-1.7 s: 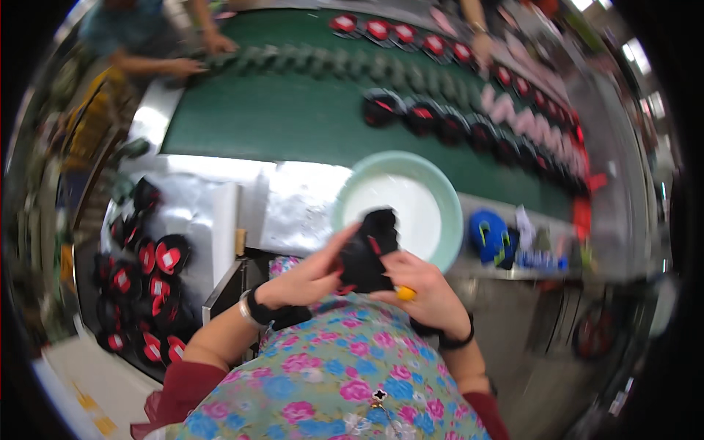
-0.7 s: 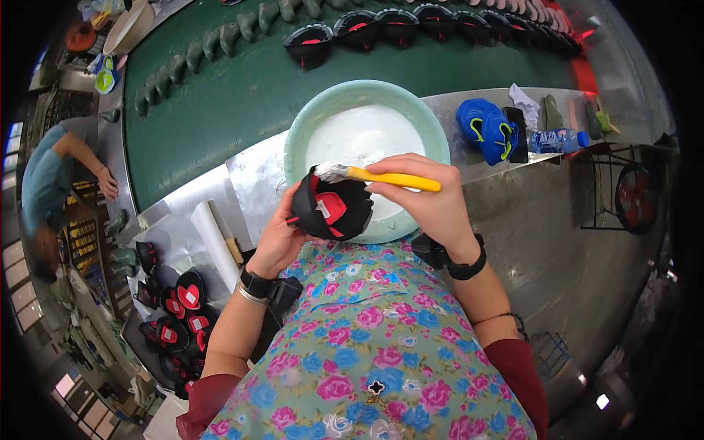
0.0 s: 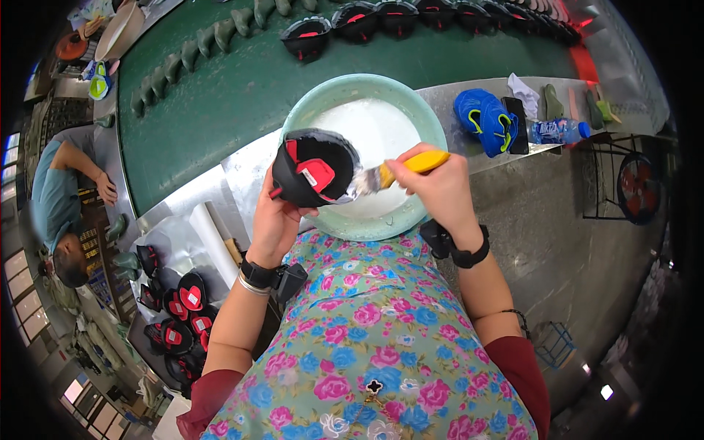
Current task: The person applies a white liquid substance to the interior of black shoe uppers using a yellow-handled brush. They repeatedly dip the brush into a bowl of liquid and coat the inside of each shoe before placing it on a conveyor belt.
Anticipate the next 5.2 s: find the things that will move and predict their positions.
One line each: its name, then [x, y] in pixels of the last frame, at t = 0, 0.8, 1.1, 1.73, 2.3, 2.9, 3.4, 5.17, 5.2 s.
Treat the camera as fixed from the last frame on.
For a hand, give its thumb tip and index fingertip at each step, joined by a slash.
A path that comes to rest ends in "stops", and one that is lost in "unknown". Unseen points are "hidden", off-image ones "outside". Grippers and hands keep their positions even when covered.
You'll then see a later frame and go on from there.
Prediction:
yellow-handled brush: [400, 169] [428, 155] [415, 145] [421, 121] [388, 166] [314, 212] [317, 243] [358, 160] [340, 169]
black and red shoe upper: [315, 168] [260, 117] [263, 52] [279, 45] stops
black and red shoe upper: hidden hidden hidden [181, 296] [164, 212] [254, 184] [266, 240] [284, 184] [290, 189]
left hand: [291, 185]/[300, 159] [245, 136]/[253, 120] [266, 70]/[254, 65] [167, 294]/[161, 291] [171, 217]/[171, 212] [223, 219]/[245, 170] [262, 253]/[253, 205] [266, 167]/[288, 168] [273, 170]/[297, 175]
right hand: [391, 166]/[399, 168] [428, 143]/[431, 149] [416, 134]/[420, 139] [429, 77]/[430, 105] [369, 143]/[363, 153] [297, 226]/[278, 201] [310, 248]/[297, 235] [352, 162]/[359, 156] [341, 173]/[346, 164]

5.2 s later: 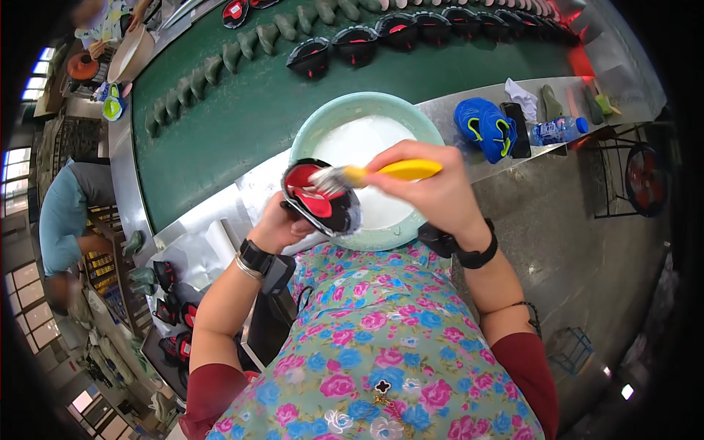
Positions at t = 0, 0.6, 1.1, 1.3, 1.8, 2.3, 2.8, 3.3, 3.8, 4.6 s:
yellow-handled brush: [376, 174] [425, 159] [434, 137] [420, 127] [416, 146] [400, 149] [414, 155] [423, 171] [425, 157] [333, 230]
black and red shoe upper: [321, 198] [263, 114] [292, 71] stops
black and red shoe upper: hidden hidden hidden hidden hidden hidden hidden [215, 266] [208, 205] [297, 172]
black and red shoe upper: hidden hidden hidden hidden hidden hidden hidden [220, 228] [214, 168] [218, 160]
black and red shoe upper: hidden hidden hidden hidden hidden hidden hidden [189, 218] [178, 186] [184, 184]
black and red shoe upper: hidden hidden hidden hidden hidden hidden hidden [215, 238] [207, 176] [196, 179]
left hand: [303, 181]/[326, 186] [248, 130]/[247, 117] [244, 140]/[252, 135] [139, 263]/[149, 256] [222, 372]/[222, 381] [202, 365]/[217, 347] [268, 349]/[287, 346] [213, 261]/[220, 265] [186, 196]/[188, 205] [247, 194]/[254, 166]
right hand: [377, 178]/[381, 169] [428, 149]/[433, 154] [441, 124]/[443, 127] [427, 98]/[427, 113] [400, 86]/[397, 121] [374, 95]/[402, 129] [396, 99]/[418, 133] [413, 114]/[427, 150] [420, 106]/[425, 143] [313, 234]/[301, 213]

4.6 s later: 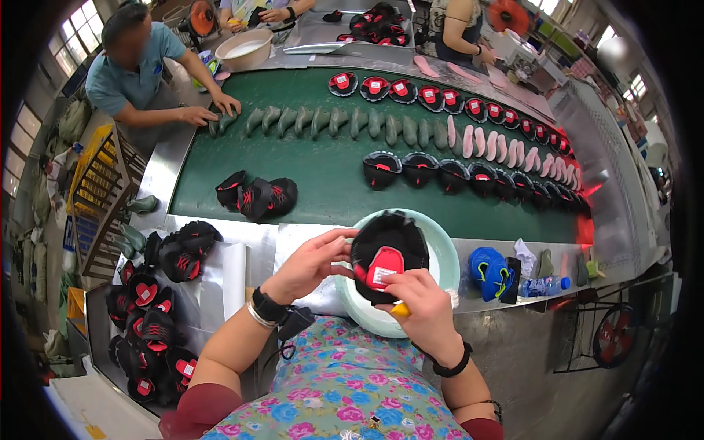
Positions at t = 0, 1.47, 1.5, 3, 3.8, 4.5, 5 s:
yellow-handled brush: [405, 309] [406, 284] [403, 285] [444, 290] [452, 270] [398, 288] [359, 327]
black and red shoe upper: [388, 256] [359, 299] [361, 300] [351, 236] [371, 162] stops
black and red shoe upper: [275, 197] [275, 197] [275, 197] [275, 197] [291, 190] [353, 233] [342, 295]
left hand: [347, 249]/[358, 232] [333, 303]/[340, 284] [335, 303]/[342, 284] [320, 233]/[333, 233] [292, 203]/[280, 188] [339, 237]/[353, 237] [314, 312]/[337, 281]
right hand: [384, 306]/[390, 287] [408, 290]/[411, 279] [405, 291]/[408, 280] [448, 281]/[447, 288] [455, 252]/[445, 266] [374, 285]/[382, 263] [343, 337]/[346, 318]

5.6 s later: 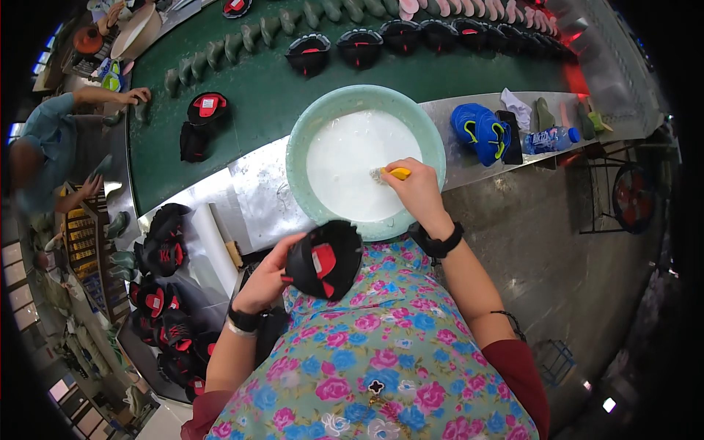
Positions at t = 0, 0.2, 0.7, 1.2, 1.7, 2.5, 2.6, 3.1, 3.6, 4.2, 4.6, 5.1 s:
yellow-handled brush: [392, 174] [395, 166] [402, 173] [413, 167] [395, 164] [429, 148] [433, 142] [370, 132] [392, 207] [376, 175] [351, 176] [363, 194]
black and red shoe upper: [324, 261] [334, 218] [341, 192] [333, 181] [342, 208] [287, 67] stops
black and red shoe upper: [195, 141] [195, 141] [195, 141] [195, 141] [195, 141] [195, 141] [199, 139] [269, 108] [334, 194] [305, 273] [313, 209] [304, 183]
left hand: [309, 268]/[312, 231] [315, 229]/[317, 199] [320, 201]/[320, 172] [304, 186]/[319, 174] [316, 194]/[332, 202] [219, 107]/[196, 99] [224, 112]/[216, 108] [270, 141]/[258, 130] [326, 221]/[314, 156] [285, 278]/[288, 252] [289, 215]/[296, 194] [289, 197]/[285, 171]
right hand: [386, 174]/[391, 170] [390, 170]/[393, 161] [392, 168]/[401, 171] [406, 162]/[412, 162] [391, 161]/[397, 161] [436, 123]/[429, 139] [434, 117]/[427, 135] [339, 137]/[341, 134] [358, 237]/[357, 205] [367, 177]/[375, 173] [353, 188]/[350, 171] [354, 193]/[365, 195]

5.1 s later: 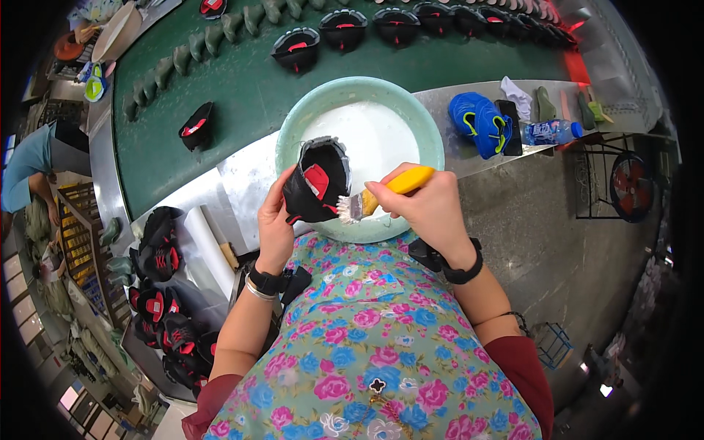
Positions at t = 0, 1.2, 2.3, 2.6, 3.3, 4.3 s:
yellow-handled brush: [384, 192] [412, 146] [308, 209] [338, 235] [372, 176] [357, 207]
black and red shoe upper: [318, 181] [239, 98] [257, 72] [262, 65] stops
black and red shoe upper: [198, 126] [198, 126] [282, 145] [295, 186] [304, 291] [293, 186]
left hand: [299, 195]/[293, 166] [225, 118]/[229, 109] [247, 160]/[238, 144] [273, 227]/[260, 176] [291, 308]/[297, 276] [277, 204]/[264, 173]
right hand: [376, 192]/[386, 193] [411, 137]/[414, 140] [299, 201]/[280, 183] [317, 247]/[302, 222] [363, 177]/[369, 172] [344, 202]/[357, 207]

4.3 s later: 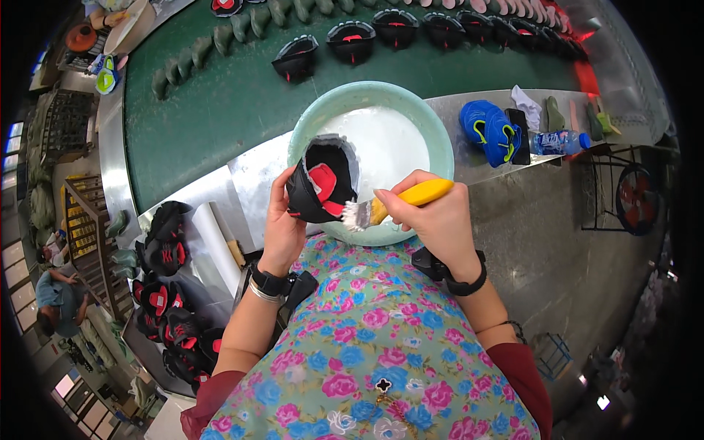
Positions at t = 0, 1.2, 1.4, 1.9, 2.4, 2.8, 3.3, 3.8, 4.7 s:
yellow-handled brush: [396, 202] [431, 147] [423, 147] [415, 144] [324, 192] [347, 219] [389, 168] [355, 182] [398, 168]
black and red shoe upper: [323, 180] [247, 82] [275, 69] [280, 62] stops
black and red shoe upper: [171, 217] [171, 217] [171, 217] [171, 225] [272, 172] [285, 215] [307, 279] [320, 219] [316, 189]
left hand: [306, 198]/[294, 166] [242, 104]/[235, 91] [276, 96]/[266, 88] [191, 240]/[174, 230] [299, 207]/[295, 179] [303, 225]/[272, 169] [297, 294]/[298, 255] [302, 226]/[300, 196] [289, 201]/[280, 174]
right hand: [385, 197]/[395, 203] [428, 139]/[432, 146] [425, 135]/[430, 140] [403, 113]/[404, 137] [308, 207]/[303, 180] [329, 249]/[321, 221] [383, 169]/[387, 168] [356, 192]/[352, 174] [387, 164]/[397, 169]

